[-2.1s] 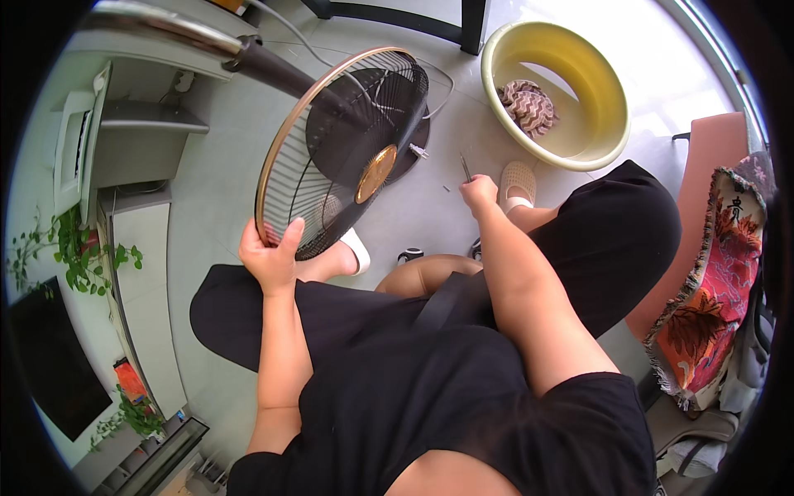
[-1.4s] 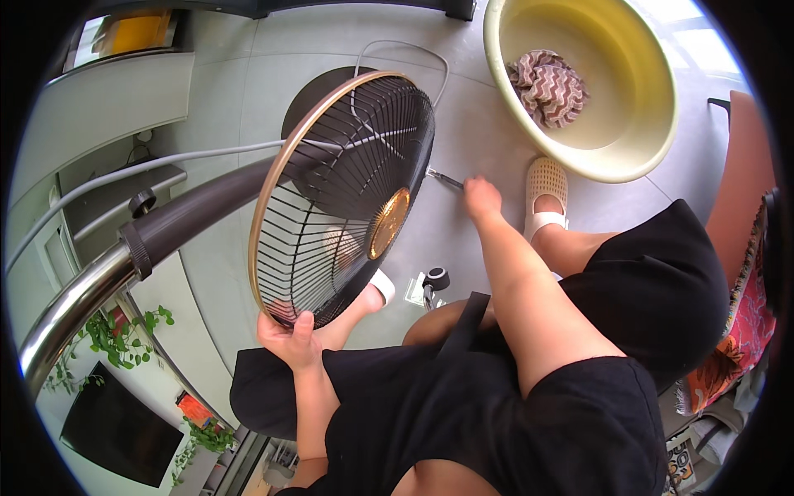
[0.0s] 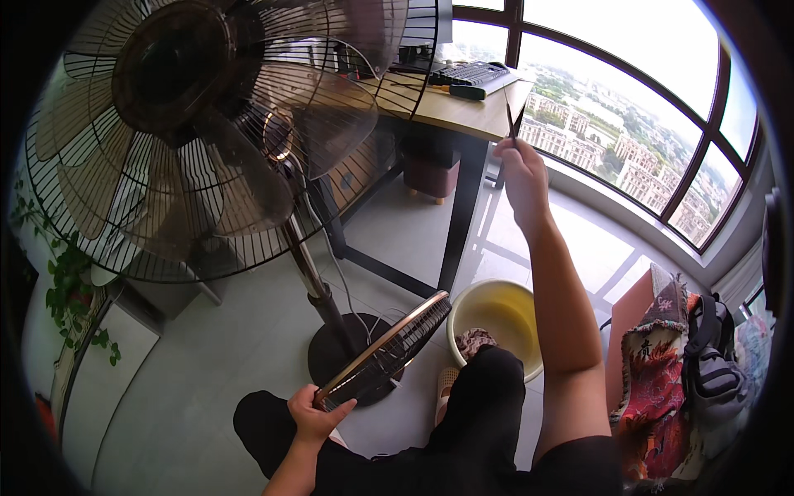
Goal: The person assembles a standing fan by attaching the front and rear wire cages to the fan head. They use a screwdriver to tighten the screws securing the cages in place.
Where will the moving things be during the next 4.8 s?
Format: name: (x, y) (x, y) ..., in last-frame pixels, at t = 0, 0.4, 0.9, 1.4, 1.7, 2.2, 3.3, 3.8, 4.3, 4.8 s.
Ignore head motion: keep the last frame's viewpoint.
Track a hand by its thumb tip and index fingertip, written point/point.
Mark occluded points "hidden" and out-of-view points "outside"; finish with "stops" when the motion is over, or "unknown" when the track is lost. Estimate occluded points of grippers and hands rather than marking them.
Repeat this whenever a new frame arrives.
black wire front fan cage with gold hub: (387, 351) (395, 335) (394, 335) (381, 341) (375, 352) (372, 343) (324, 261) (172, 64) (341, 284) (348, 324)
gold fan rim ring: (382, 343) (390, 327) (390, 328) (376, 332) (370, 342) (366, 335) (312, 223) (162, 64) (333, 263) (341, 302)
slim dark screwdriver: (512, 124) (501, 119) (488, 114) (476, 109) stops
left hand: (353, 401)/(321, 406) (359, 386)/(328, 388) (356, 382)/(330, 380) (344, 391)/(311, 390) (329, 402)/(296, 400) (337, 398)/(301, 401) (168, 431)/(182, 378) unknown
right hand: (508, 151)/(497, 151) (472, 113)/(475, 111) (487, 106)/(485, 99) (462, 134)/(461, 127) (462, 130)/(463, 122) (436, 113)/(445, 111) (525, 296)/(499, 242) (540, 37)/(504, 39) (480, 256)/(457, 258) (473, 302)/(460, 307)

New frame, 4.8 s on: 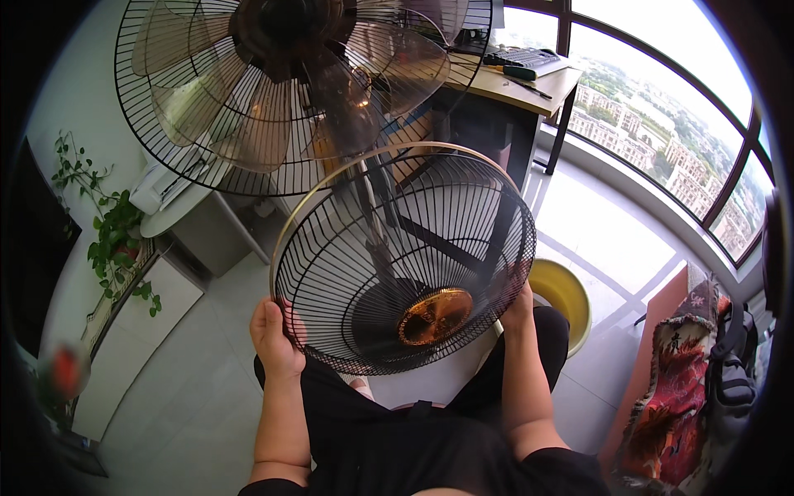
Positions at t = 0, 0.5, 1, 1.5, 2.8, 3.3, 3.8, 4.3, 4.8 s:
black wire front fan cage with gold hub: (404, 267) (402, 255) (279, 61) (265, 14) (265, 14) (267, 20) (261, 36) (380, 202) (419, 328)
gold fan rim ring: (399, 246) (395, 220) (291, 55) (283, 32) (283, 34) (286, 39) (285, 47) (376, 167) (417, 290)
left hand: (265, 304)/(286, 306) (234, 306)/(251, 298) (124, 202)/(146, 192) (116, 103)/(135, 109) (120, 121)/(140, 121) (125, 127)/(145, 128) (128, 150)/(146, 144) (206, 268)/(219, 253) (354, 332)/(348, 325)
right hand: (519, 266)/(507, 269) (540, 249)/(527, 245) (578, 75)/(553, 81) outside outside/(513, 1) outside/(517, 8) (544, 23)/(524, 31) (531, 217)/(526, 186) (485, 283)/(482, 263)

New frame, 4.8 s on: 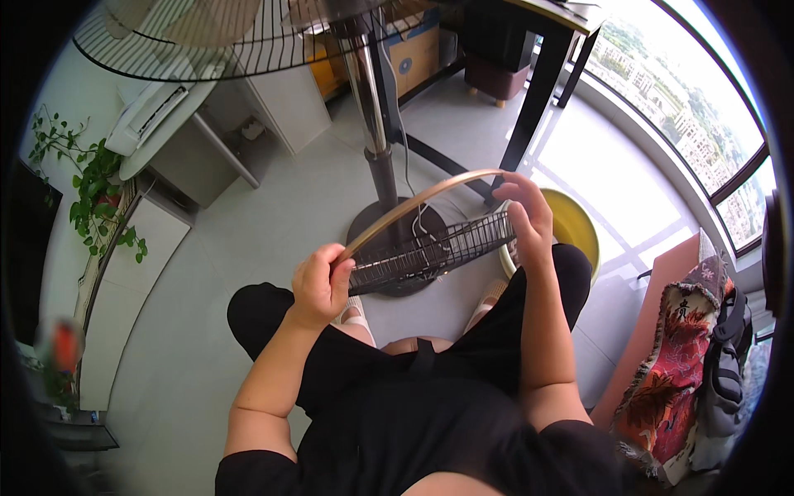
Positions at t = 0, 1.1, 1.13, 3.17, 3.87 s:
black wire front fan cage with gold hub: (432, 253) (428, 276) (431, 274) (418, 291) (418, 291)
gold fan rim ring: (428, 205) (420, 218) (429, 216) (360, 163) hidden
left hand: (350, 258)/(342, 248) (343, 219)/(336, 225) (347, 217)/(341, 223) (218, 267)/(242, 272) unknown
right hand: (510, 203)/(505, 180) (439, 248)/(461, 253) (438, 250)/(460, 255) (479, 188)/(468, 182) unknown

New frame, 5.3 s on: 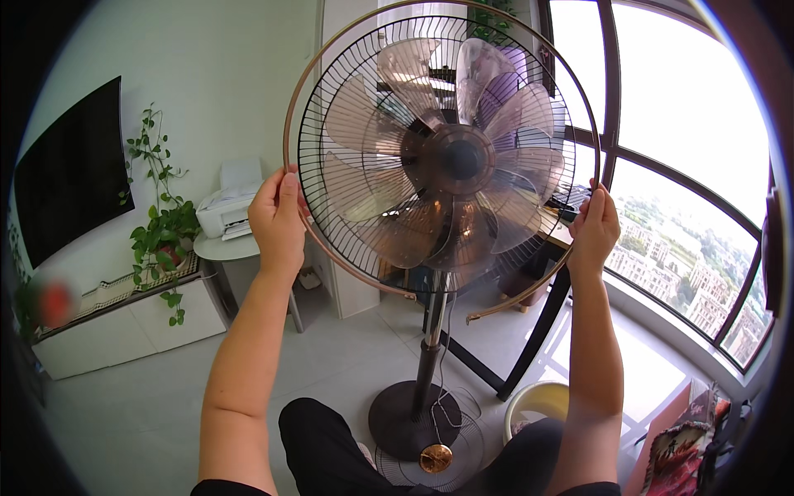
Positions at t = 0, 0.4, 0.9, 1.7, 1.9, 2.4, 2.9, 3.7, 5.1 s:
left hand: (291, 174)/(298, 168) (291, 174)/(296, 167) (295, 179)/(298, 171) (296, 177)/(299, 169) (294, 175)/(298, 169) (296, 177)/(300, 171) (296, 183)/(298, 175) (292, 190)/(291, 181) (311, 190)/(299, 177)
right hand: (598, 192)/(589, 183) (597, 187)/(587, 179) (593, 190)/(583, 186) (594, 186)/(582, 183) (593, 182)/(583, 178) (591, 185)/(581, 181) (589, 187)/(578, 184) (571, 181)/(570, 183) (567, 189)/(567, 191)

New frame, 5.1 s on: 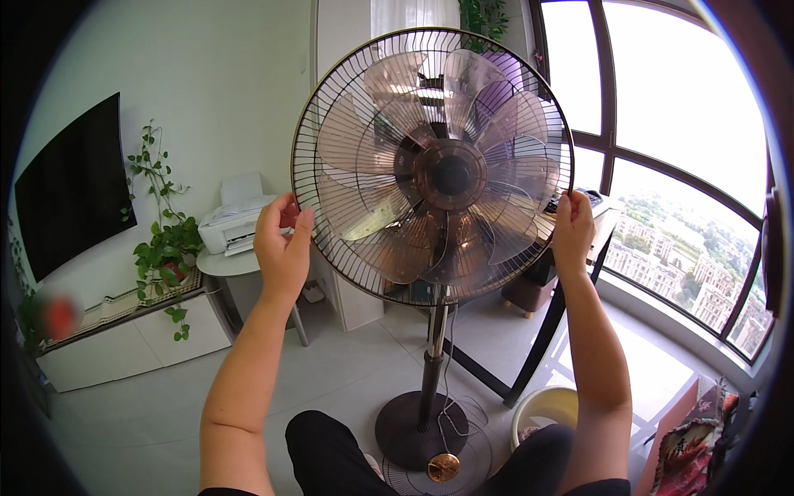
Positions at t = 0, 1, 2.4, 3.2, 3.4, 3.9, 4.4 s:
gold fan rim ring: (433, 166) (434, 164) (409, 166) (424, 172) (432, 177) (427, 191) (436, 180)
left hand: (308, 209)/(296, 195) (353, 55)/(350, 54) (299, 169)/(294, 159) (283, 187)/(271, 165) (300, 212)/(282, 188) (386, 304)/(376, 296) (382, 301)/(372, 295)
right hand: (565, 196)/(565, 197) (534, 78)/(537, 75) (475, 34)/(480, 26) (561, 207)/(554, 193) (540, 240)/(540, 223) (503, 280)/(508, 275) (503, 284)/(508, 281)

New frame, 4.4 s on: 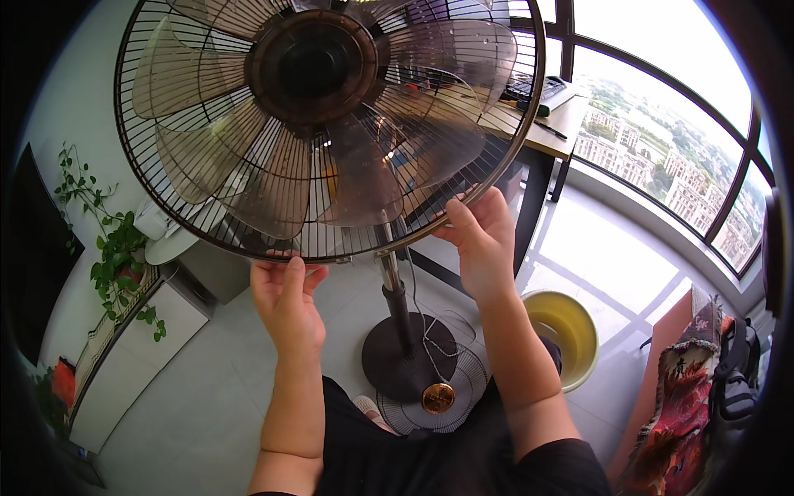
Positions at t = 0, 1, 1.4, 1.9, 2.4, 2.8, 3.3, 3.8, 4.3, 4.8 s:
gold fan rim ring: (330, 81) (326, 75) (327, 78) (314, 95) (310, 105) (313, 101) (311, 92) (300, 73) (305, 70) (300, 62)
left hand: (297, 259)/(285, 253) (294, 263)/(285, 258) (287, 272)/(280, 265) (294, 264)/(288, 256) (298, 264)/(288, 257) (307, 266)/(297, 259) (298, 269)/(293, 251) (166, 183)/(151, 175) (165, 187)/(147, 190) (143, 6)/(128, 9)
right hand: (455, 201)/(462, 195) (451, 201)/(461, 192) (453, 209)/(470, 189) (467, 206)/(462, 195) (395, 249)/(390, 240) (394, 250)/(387, 244) (379, 265)/(367, 244) (385, 257)/(379, 239) (423, 232)/(425, 211) outside

